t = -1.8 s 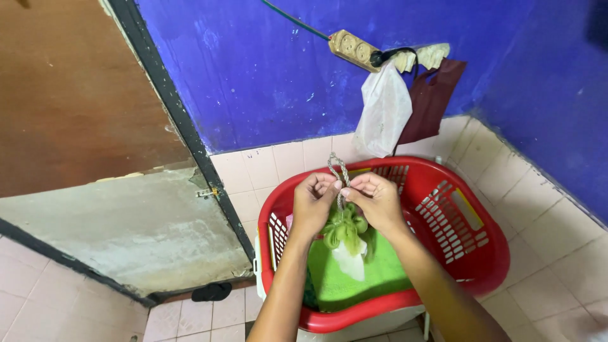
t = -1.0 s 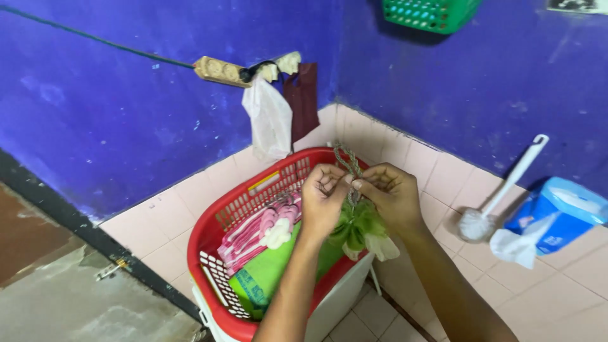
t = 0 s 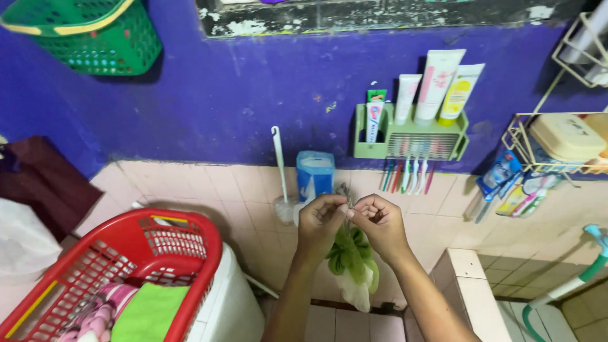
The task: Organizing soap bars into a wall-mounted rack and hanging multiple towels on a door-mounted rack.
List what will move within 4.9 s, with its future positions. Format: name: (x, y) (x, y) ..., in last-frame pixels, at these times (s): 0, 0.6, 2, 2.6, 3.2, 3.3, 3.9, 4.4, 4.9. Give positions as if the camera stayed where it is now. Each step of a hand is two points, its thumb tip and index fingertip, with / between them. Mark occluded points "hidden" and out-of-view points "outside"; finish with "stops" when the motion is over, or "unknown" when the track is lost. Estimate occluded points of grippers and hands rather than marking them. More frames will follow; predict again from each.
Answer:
green and white mesh bath sponge: (352, 263) (425, 257) (440, 218) (437, 227) (431, 224) (430, 227) (431, 211) stops
left hand: (344, 205)/(345, 198) (466, 192)/(466, 187) (468, 149)/(468, 146) (456, 162)/(456, 161) (453, 171)/(450, 169) (453, 175)/(450, 172) (411, 210)/(410, 206) (326, 237)/(324, 231) (223, 284)/(221, 280)
right hand: (348, 214)/(353, 208) (468, 193)/(475, 188) (473, 134)/(467, 132) (463, 153)/(465, 148) (463, 168)/(462, 165) (461, 173)/(461, 171) (415, 216)/(414, 213) (335, 236)/(333, 234) (236, 279)/(236, 276)

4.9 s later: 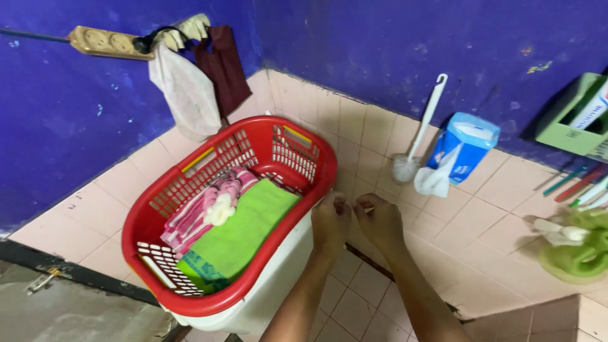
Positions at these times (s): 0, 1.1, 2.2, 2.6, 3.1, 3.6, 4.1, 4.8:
pink and white bath sponge: (222, 200) (222, 200) (232, 187) (226, 180) (220, 189) (210, 185) (240, 186) (420, 240)
left hand: (345, 204)/(345, 200) (205, 174)/(206, 173) (218, 162)/(219, 164) (218, 140)/(212, 140) (206, 146)/(205, 141) (201, 144)/(202, 139) (244, 125)/(248, 119) (446, 193)/(448, 176)
right hand: (358, 205)/(357, 202) (224, 154)/(221, 151) (221, 157)/(222, 157) (214, 146)/(213, 141) (206, 140)/(199, 135) (202, 138)/(202, 135) (254, 118)/(254, 113) (449, 189)/(451, 183)

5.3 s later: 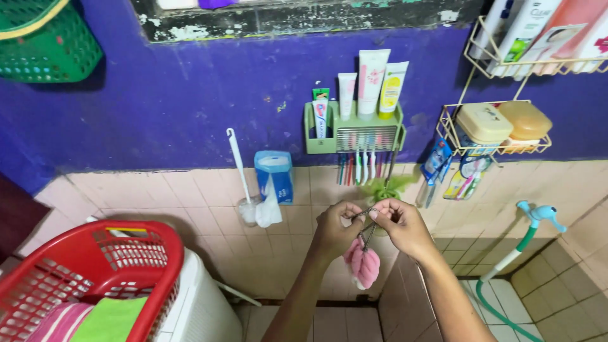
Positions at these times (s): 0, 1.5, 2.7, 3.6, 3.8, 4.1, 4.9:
pink and white bath sponge: (363, 263) (410, 179) (402, 199) (398, 200) (398, 200) (398, 200) hidden
left hand: (362, 220)/(362, 212) (402, 130)/(399, 131) (397, 154)/(394, 154) (345, 223)/(341, 221) (308, 236)/(303, 233) (232, 261)/(227, 260) outside
right hand: (372, 216)/(371, 212) (405, 109)/(404, 109) (412, 151)/(410, 147) (352, 222)/(349, 219) (318, 233)/(315, 231) (242, 252)/(242, 251) (67, 314)/(67, 308)

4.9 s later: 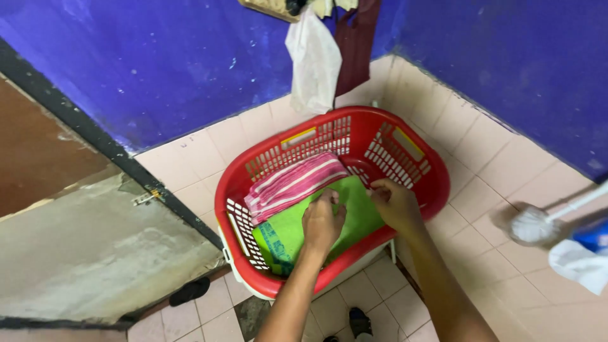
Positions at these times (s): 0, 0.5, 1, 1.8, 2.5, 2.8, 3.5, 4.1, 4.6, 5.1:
green towel with teal patterned border: (309, 226) (333, 221) (331, 213) (326, 204) (333, 185) (336, 183) (258, 253) (133, 324) (54, 302) outside
left hand: (341, 209)/(340, 201) (298, 216)/(280, 208) (299, 214)/(286, 208) (294, 212)/(270, 211) (284, 194)/(270, 194) (277, 190)/(244, 191) (128, 303)/(129, 278) outside outside outside
right hand: (372, 194)/(370, 186) (359, 189)/(344, 171) (356, 172)/(351, 160) (353, 166)/(359, 163) (376, 147)/(371, 133) (382, 139)/(374, 122) (319, 212)/(309, 179) (170, 294)/(164, 260) (93, 260)/(89, 244) outside

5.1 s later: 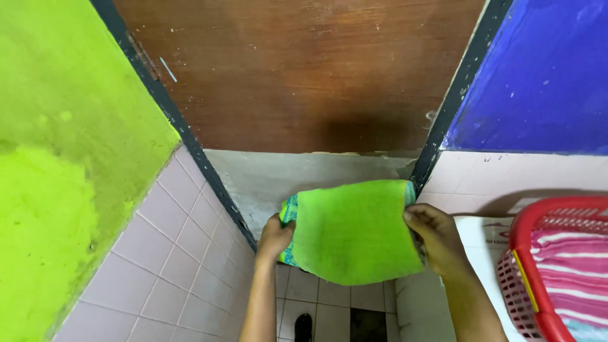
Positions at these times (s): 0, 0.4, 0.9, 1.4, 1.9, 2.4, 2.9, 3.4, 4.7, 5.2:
green towel with teal patterned border: (350, 232) (345, 272) (365, 274) (373, 264) (369, 285) (361, 281) (384, 266) (412, 267) (360, 286) (357, 281)
left hand: (299, 223)/(294, 221) (330, 217)/(327, 201) (366, 224)/(367, 219) (367, 221)/(369, 221) (386, 216)/(384, 216) (377, 216)/(380, 217) (352, 226)/(354, 218) (311, 208)/(320, 208) (391, 237)/(395, 235) (367, 230)/(368, 234)
right hand: (406, 217)/(404, 211) (349, 222)/(350, 212) (383, 226)/(378, 216) (400, 219)/(388, 212) (381, 236)/(394, 222) (402, 219)/(395, 218) (432, 206)/(428, 207) (512, 215)/(510, 215) (395, 245)/(392, 225) (408, 230)/(405, 222)

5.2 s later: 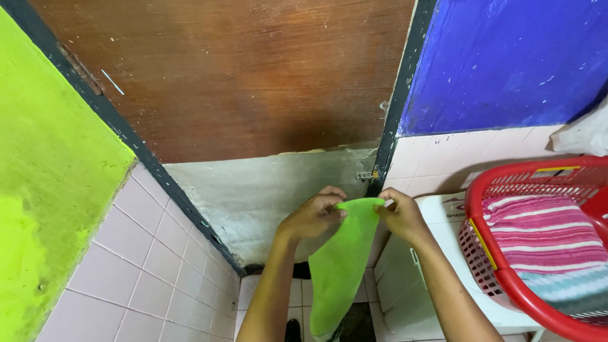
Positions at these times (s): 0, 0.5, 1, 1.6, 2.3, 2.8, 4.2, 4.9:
green towel with teal patterned border: (340, 266) (350, 232) (361, 130) (351, 61) (358, 97) (347, 114) (346, 103) (346, 103)
left hand: (344, 214)/(345, 218) (353, 167)/(348, 147) outside outside outside (327, 48)/(331, 42) (409, 198)/(407, 185) (604, 279)/(603, 266)
right hand: (380, 210)/(377, 203) (369, 160)/(365, 151) outside outside outside (388, 26)/(387, 21) (419, 201)/(424, 198) outside

